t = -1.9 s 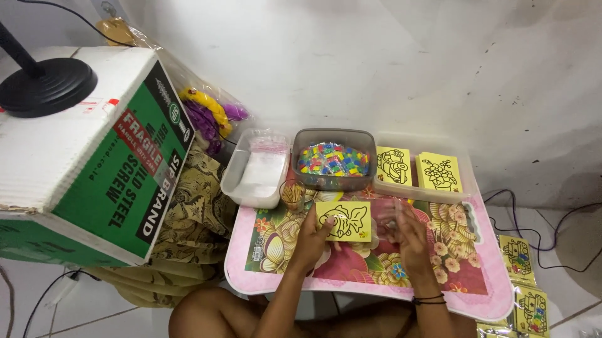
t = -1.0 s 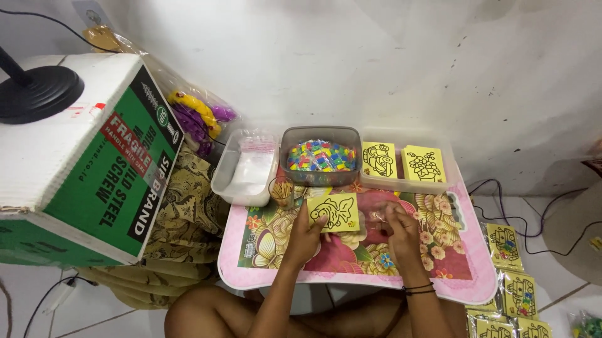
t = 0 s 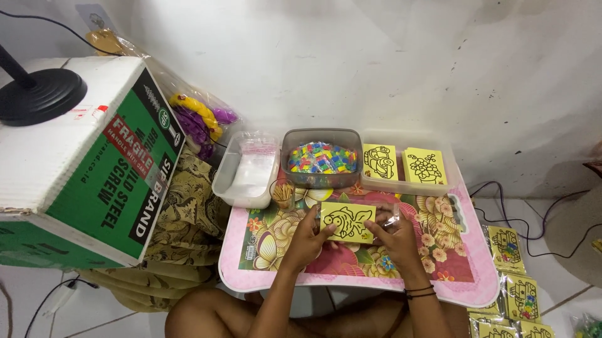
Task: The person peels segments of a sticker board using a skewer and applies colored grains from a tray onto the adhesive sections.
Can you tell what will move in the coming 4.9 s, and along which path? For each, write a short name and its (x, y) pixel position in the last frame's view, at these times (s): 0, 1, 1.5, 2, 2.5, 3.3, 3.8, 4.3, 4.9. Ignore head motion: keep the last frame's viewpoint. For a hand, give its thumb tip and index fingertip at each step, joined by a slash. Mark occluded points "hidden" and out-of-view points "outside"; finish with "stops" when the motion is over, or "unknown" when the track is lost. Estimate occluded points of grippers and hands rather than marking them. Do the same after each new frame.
yellow fish sticker board in clear plastic sleeve: (348, 223) (340, 217) (336, 210) (338, 212) (338, 213) (335, 214) (337, 218) (338, 221) (337, 225)
strip of colored grain packets: hidden hidden hidden hidden (330, 155) (395, 207) (364, 215) (353, 215) (342, 222)
left hand: (333, 227)/(332, 206) (323, 218)/(326, 206) (320, 214)/(324, 201) (323, 213)/(329, 208) (324, 211)/(330, 208) (319, 212)/(324, 203) (322, 214)/(327, 206) (323, 221)/(327, 210) (333, 223)/(332, 220)
right hand: (364, 224)/(371, 228) (373, 216)/(368, 219) (413, 193)/(405, 194) (346, 158)/(331, 156) (345, 161)/(340, 160) (410, 209)/(408, 199) (374, 216)/(379, 208) (357, 217)/(362, 193) (348, 225)/(355, 223)

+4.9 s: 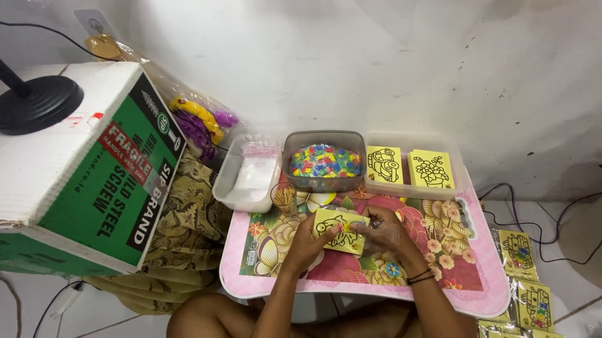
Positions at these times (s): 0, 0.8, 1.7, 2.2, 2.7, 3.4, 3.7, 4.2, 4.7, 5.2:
yellow fish sticker board in clear plastic sleeve: (341, 231) (346, 238) (352, 237) (352, 237) (353, 239) (354, 238) (354, 237) (352, 234) stops

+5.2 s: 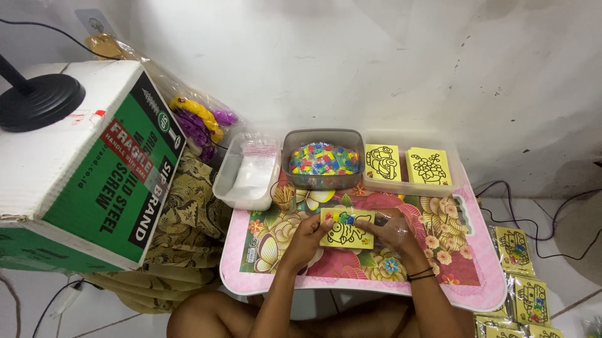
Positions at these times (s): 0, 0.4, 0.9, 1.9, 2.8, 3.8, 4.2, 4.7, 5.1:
yellow fish sticker board in clear plastic sleeve: (347, 228) (349, 230) (350, 229) (338, 227) (331, 230) (340, 223) (342, 222) (342, 222) (338, 219)
strip of colored grain packets: (340, 218) (342, 219) (342, 217) hidden hidden (332, 212) (332, 212) (331, 212) (328, 208)
small wooden skewer: hidden hidden hidden hidden (285, 198) (345, 198) hidden hidden hidden
left hand: (327, 222)/(336, 223) (329, 224)/(338, 226) (332, 224)/(339, 226) (320, 218)/(326, 222) (321, 216)/(319, 236) (322, 218)/(331, 215) (321, 219)/(331, 214) (320, 218)/(330, 211) (318, 213)/(327, 210)
right hand: (358, 227)/(361, 227) (357, 225)/(360, 225) (354, 217)/(363, 227) (304, 196)/(289, 188) (294, 199)/(285, 195) (352, 203)/(346, 201) (433, 208)/(434, 202) (373, 221)/(371, 213) (386, 206)/(365, 212)

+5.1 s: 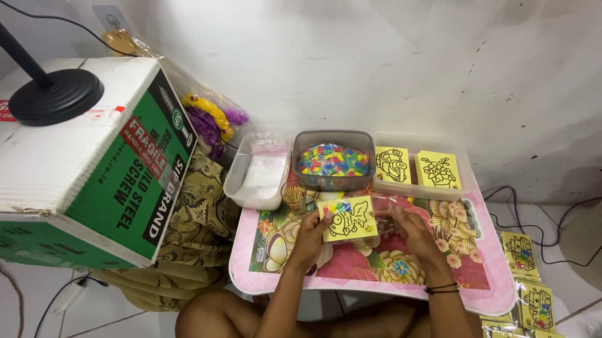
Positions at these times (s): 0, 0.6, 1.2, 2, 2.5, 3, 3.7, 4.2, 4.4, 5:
yellow fish sticker board in clear plastic sleeve: (348, 219) (343, 216) (369, 240) (362, 236) (365, 245) stops
strip of colored grain packets: (338, 207) (336, 206) (358, 241) (351, 241) (356, 252) (355, 258) (353, 255) stops
left hand: (328, 212)/(337, 210) (327, 211)/(334, 213) (338, 217)/(347, 213) (345, 225)/(344, 224) (343, 222)/(343, 222) (346, 227)/(343, 229) (342, 223)/(344, 225) (342, 222)/(343, 214) (343, 227)/(336, 204) (344, 226)/(347, 219)
right hand: (397, 207)/(375, 213) (362, 222)/(356, 213) (386, 229)/(379, 230) (386, 220)/(398, 190) (384, 224)/(388, 197) (383, 228)/(389, 198) (383, 225)/(383, 204) (379, 231)/(380, 213) (379, 229)/(378, 218) (382, 226)/(380, 228)

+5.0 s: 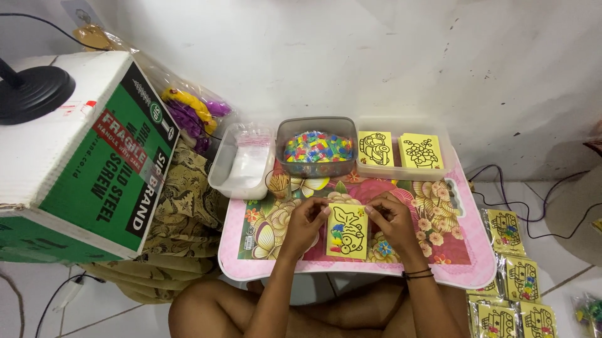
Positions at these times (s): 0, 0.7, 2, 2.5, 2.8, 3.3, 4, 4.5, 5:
yellow fish sticker board in clear plastic sleeve: (347, 231) (348, 229) (352, 228) (362, 223) (358, 228) (353, 228) (353, 230) (346, 228) (354, 204)
strip of colored grain packets: (336, 237) (338, 236) (343, 235) (352, 229) (348, 236) (343, 235) (343, 236) (335, 233) (343, 202)
right hand: (366, 208)/(364, 211) (364, 207)/(366, 216) (371, 198)/(371, 211) (383, 193)/(379, 209) (374, 197)/(373, 214) (369, 208)/(375, 188) (372, 202)/(374, 191) (366, 210)/(368, 191) (382, 196)/(389, 183)

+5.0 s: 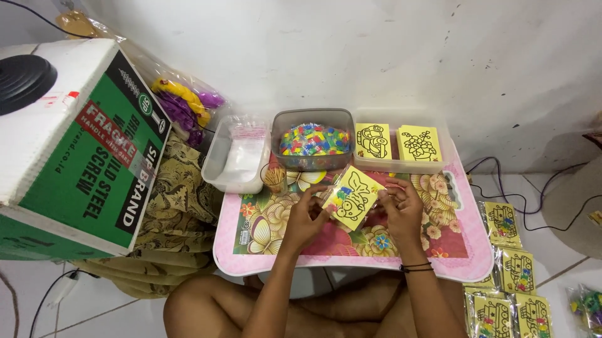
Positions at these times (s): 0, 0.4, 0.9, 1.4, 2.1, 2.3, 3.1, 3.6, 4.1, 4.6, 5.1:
yellow fish sticker board in clear plastic sleeve: (353, 198) (335, 198) (341, 204) (340, 200) (339, 216) (339, 226) (348, 216) (343, 212) (352, 210) (371, 216) (472, 224)
strip of colored grain packets: (341, 196) (328, 193) (337, 200) (337, 204) (337, 221) (339, 231) (350, 221) (345, 218) (354, 216) (370, 220) (472, 229)
left hand: (332, 209)/(326, 190) (308, 194)/(304, 179) (319, 195)/(321, 194) (322, 199)/(322, 187) (299, 192)/(311, 181) (326, 203)/(322, 184) (333, 210)/(332, 203) (330, 209)/(329, 201) (333, 212)/(335, 202) stops
right hand: (381, 190)/(388, 177) (358, 215)/(362, 190) (354, 210)/(362, 221) (357, 207)/(363, 214) (360, 209)/(358, 195) (355, 215)/(355, 191) (371, 196)/(381, 180) (361, 205)/(373, 180) (371, 199)/(370, 194) (382, 209)/(383, 199) (490, 221)/(485, 208)

